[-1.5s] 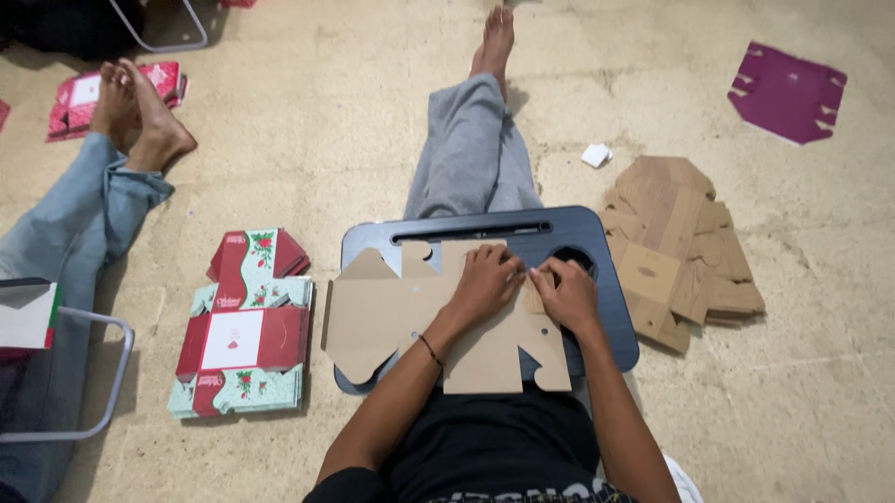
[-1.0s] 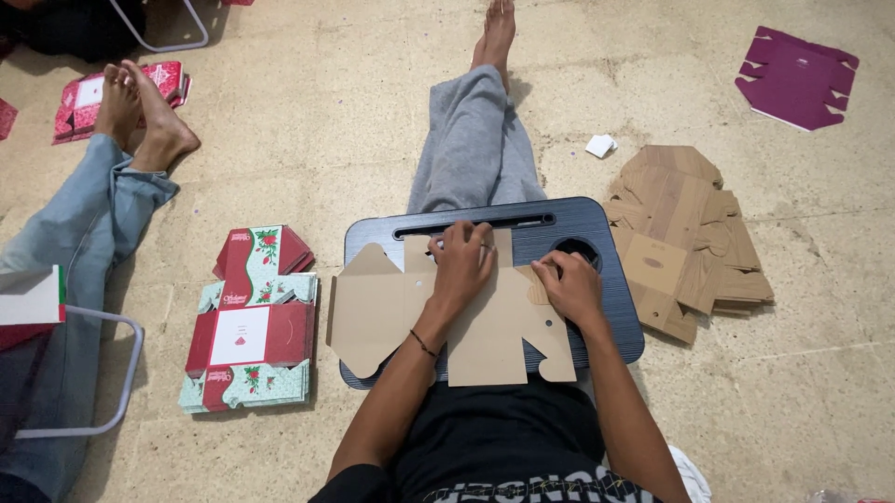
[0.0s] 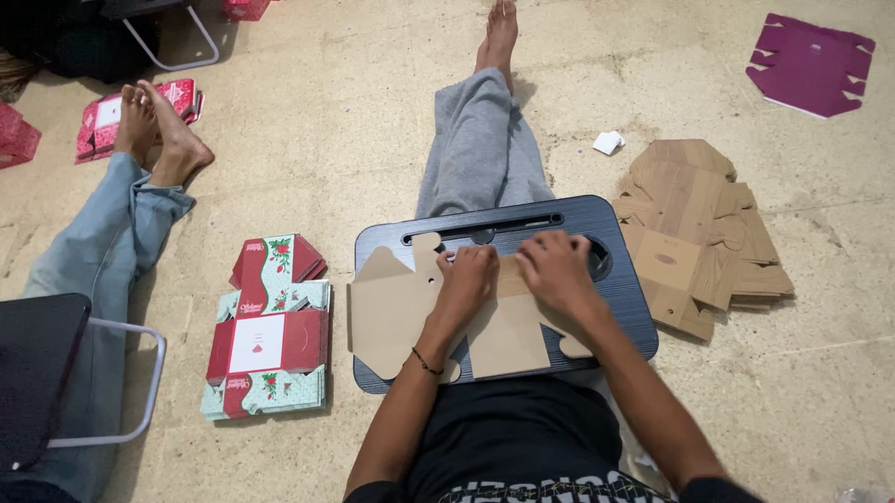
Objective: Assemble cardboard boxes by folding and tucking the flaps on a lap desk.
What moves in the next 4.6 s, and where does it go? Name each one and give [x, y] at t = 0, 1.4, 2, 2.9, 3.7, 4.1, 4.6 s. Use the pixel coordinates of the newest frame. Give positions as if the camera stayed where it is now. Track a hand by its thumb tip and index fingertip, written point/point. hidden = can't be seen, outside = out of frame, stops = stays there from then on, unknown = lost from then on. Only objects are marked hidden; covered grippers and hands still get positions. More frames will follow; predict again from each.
brown wood-grain cardboard box blank: [464, 307] [462, 300] [463, 298] [459, 302] [460, 300] [462, 296] [480, 288]
left hand: [494, 274]/[496, 260] [489, 250]/[481, 256] [489, 247]/[483, 253] [486, 252]/[482, 256] [476, 243]/[460, 233] [441, 233]/[420, 222] [433, 229]/[439, 220]
right hand: [517, 259]/[520, 255] [498, 242]/[513, 257] [491, 250]/[506, 257] [497, 251]/[504, 258] [497, 244]/[511, 260] [500, 248]/[509, 251] [524, 234]/[528, 238]

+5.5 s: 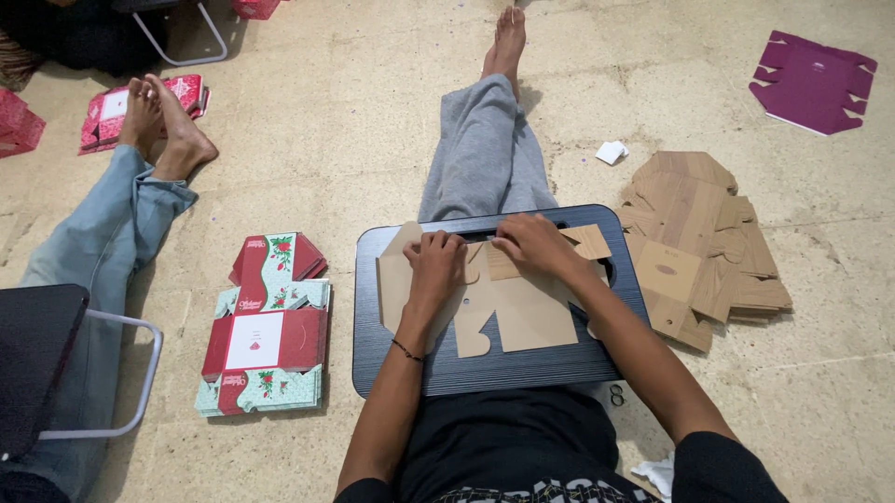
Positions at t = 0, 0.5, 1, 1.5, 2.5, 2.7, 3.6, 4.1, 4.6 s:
brown wood-grain cardboard box blank: [488, 286] [502, 297] [506, 292] [524, 288] [472, 287] [468, 286] [454, 290] [452, 304] [453, 304]
left hand: [461, 251]/[463, 244] [477, 254]/[468, 257] [424, 224]/[432, 230] [461, 247]/[457, 250] [387, 257]/[394, 253] [389, 251]/[387, 238] [535, 326]/[530, 318] [522, 303]/[529, 291] [538, 323]/[551, 315]
right hand: [493, 241]/[502, 245] [478, 251]/[490, 259] [481, 239]/[495, 251] [471, 248]/[482, 254] [551, 265]/[567, 243] [561, 332]/[575, 292] [567, 317]/[567, 313] [551, 316]/[566, 289] [559, 323]/[560, 313]

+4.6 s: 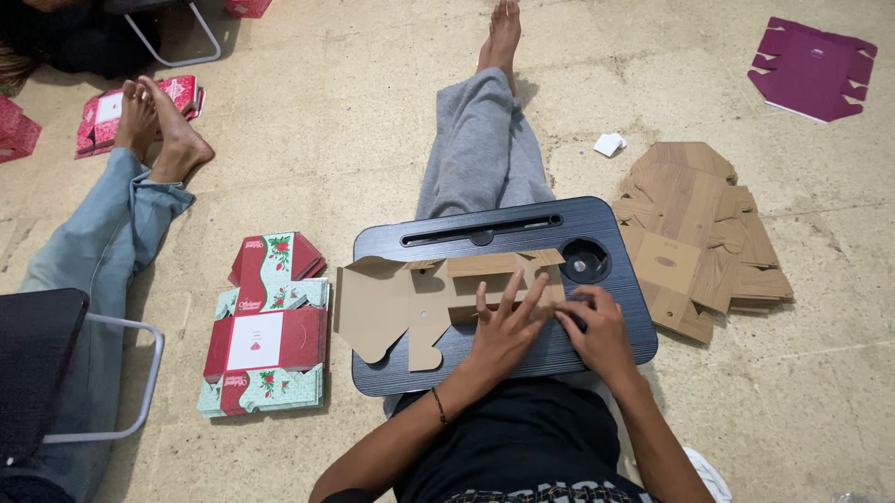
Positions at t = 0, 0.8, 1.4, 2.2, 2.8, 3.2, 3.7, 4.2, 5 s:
left hand: [536, 317]/[548, 309] [538, 338]/[545, 310] [527, 351]/[531, 313] [514, 351]/[502, 308] [517, 355]/[497, 316] [516, 355]/[476, 319] [520, 356]/[509, 317] [455, 356]/[452, 328] [493, 314]/[465, 262]
right hand: [558, 317]/[558, 307] [548, 337]/[554, 315] [550, 338]/[552, 311] [514, 347]/[503, 319] [517, 348]/[518, 315] [526, 346]/[528, 317] [526, 345]/[528, 316] [530, 347]/[533, 318] [528, 344]/[532, 324]

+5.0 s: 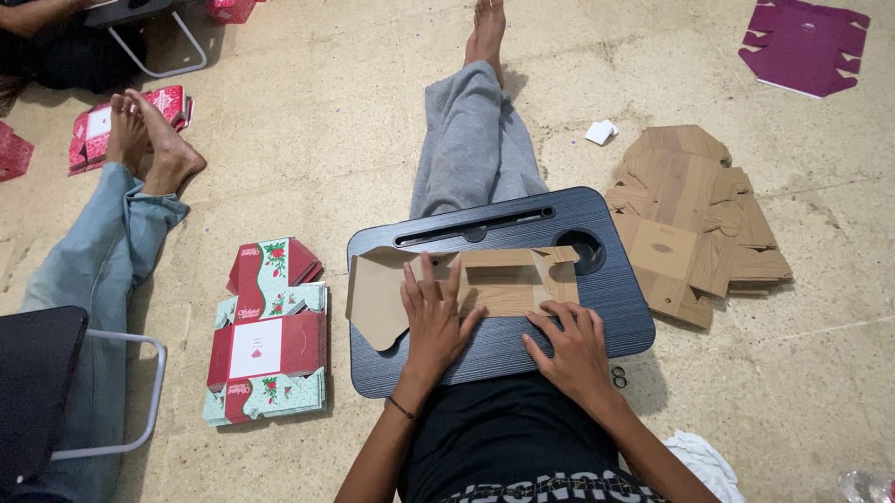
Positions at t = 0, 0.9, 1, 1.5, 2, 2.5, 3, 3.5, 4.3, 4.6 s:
left hand: [488, 309]/[458, 259] [491, 361]/[458, 320] [493, 362]/[458, 322] [486, 361]/[452, 341] [477, 361]/[443, 336] [479, 373]/[444, 334] [442, 378]/[423, 362] [450, 356]/[416, 315] [396, 334]/[372, 293] [408, 345]/[408, 347]
right hand: [525, 338]/[529, 317] [530, 330]/[533, 310] [530, 330]/[533, 310] [529, 330]/[531, 310] [529, 329]/[531, 310] [529, 328]/[531, 310] [529, 327]/[531, 309] [529, 328]/[530, 309] [524, 306]/[521, 297] [570, 296]/[554, 268]

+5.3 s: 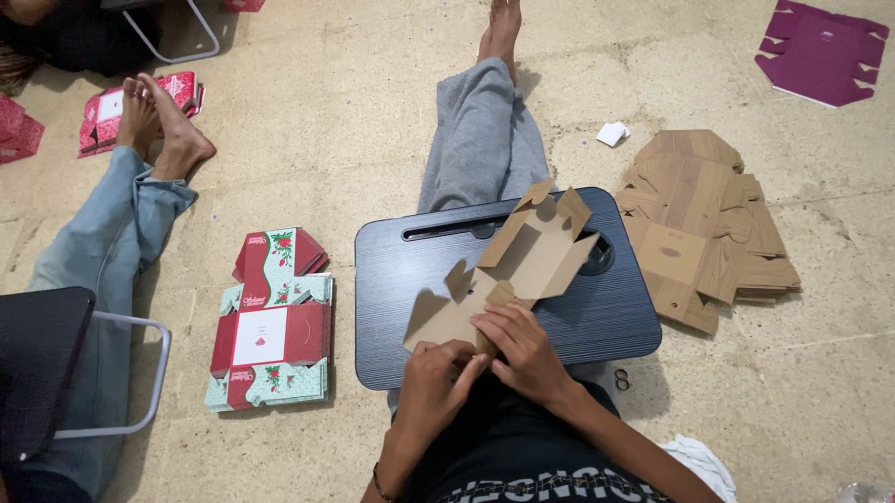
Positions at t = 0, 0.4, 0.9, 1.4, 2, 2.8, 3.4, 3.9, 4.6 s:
brown wood-grain cardboard box blank: [503, 277] [509, 280] [511, 277] [484, 287] [478, 281] [477, 278] [488, 306] [503, 302] [510, 279]
left hand: [488, 359]/[477, 356] [464, 354]/[471, 331] [457, 340]/[465, 337] [479, 314]/[462, 273] [462, 340]/[433, 294] [448, 325]/[410, 310] [436, 385]/[449, 382] [476, 406]/[481, 329] [467, 338]/[448, 342]
right hand: [485, 350]/[474, 321] [503, 339]/[504, 306] [512, 338]/[546, 330] [514, 343]/[537, 325] [520, 330]/[526, 308] [512, 321]/[515, 303] [515, 336]/[529, 331] [559, 305]/[548, 299] [541, 358]/[535, 332]

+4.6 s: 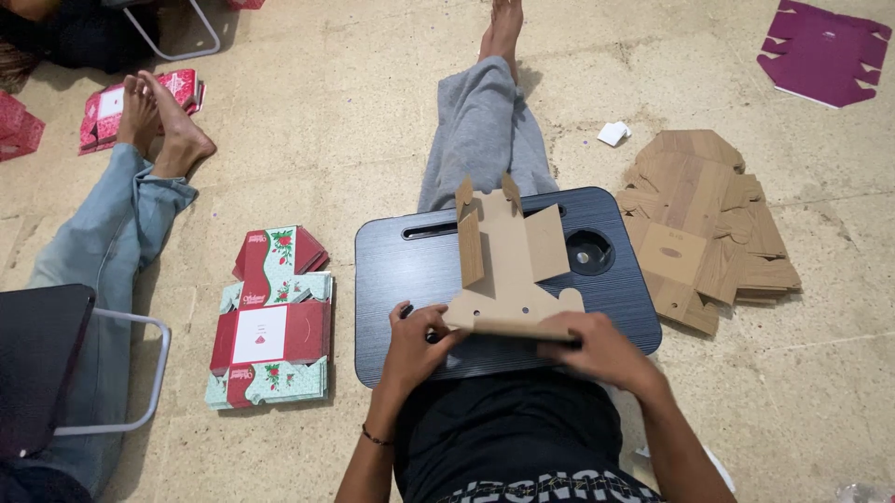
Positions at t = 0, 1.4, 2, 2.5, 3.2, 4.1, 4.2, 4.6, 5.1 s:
brown wood-grain cardboard box blank: [509, 277] [496, 283] [491, 281] [489, 276] [489, 278] [481, 286] [481, 286] [483, 280] [485, 279]
left hand: [467, 336]/[448, 341] [476, 257]/[486, 262] [428, 271]/[421, 264] [504, 325]/[502, 295] [471, 297]/[463, 262] [446, 316]/[442, 301] [444, 307]/[443, 300] [445, 294]/[454, 279] [427, 323]/[437, 295]
right hand: [540, 356]/[535, 330] [522, 321]/[554, 279] [512, 326]/[548, 273] [509, 328]/[529, 278] [511, 331]/[529, 286] [509, 335]/[527, 290] [509, 335]/[528, 289] [514, 331]/[535, 286] [515, 329]/[541, 286]

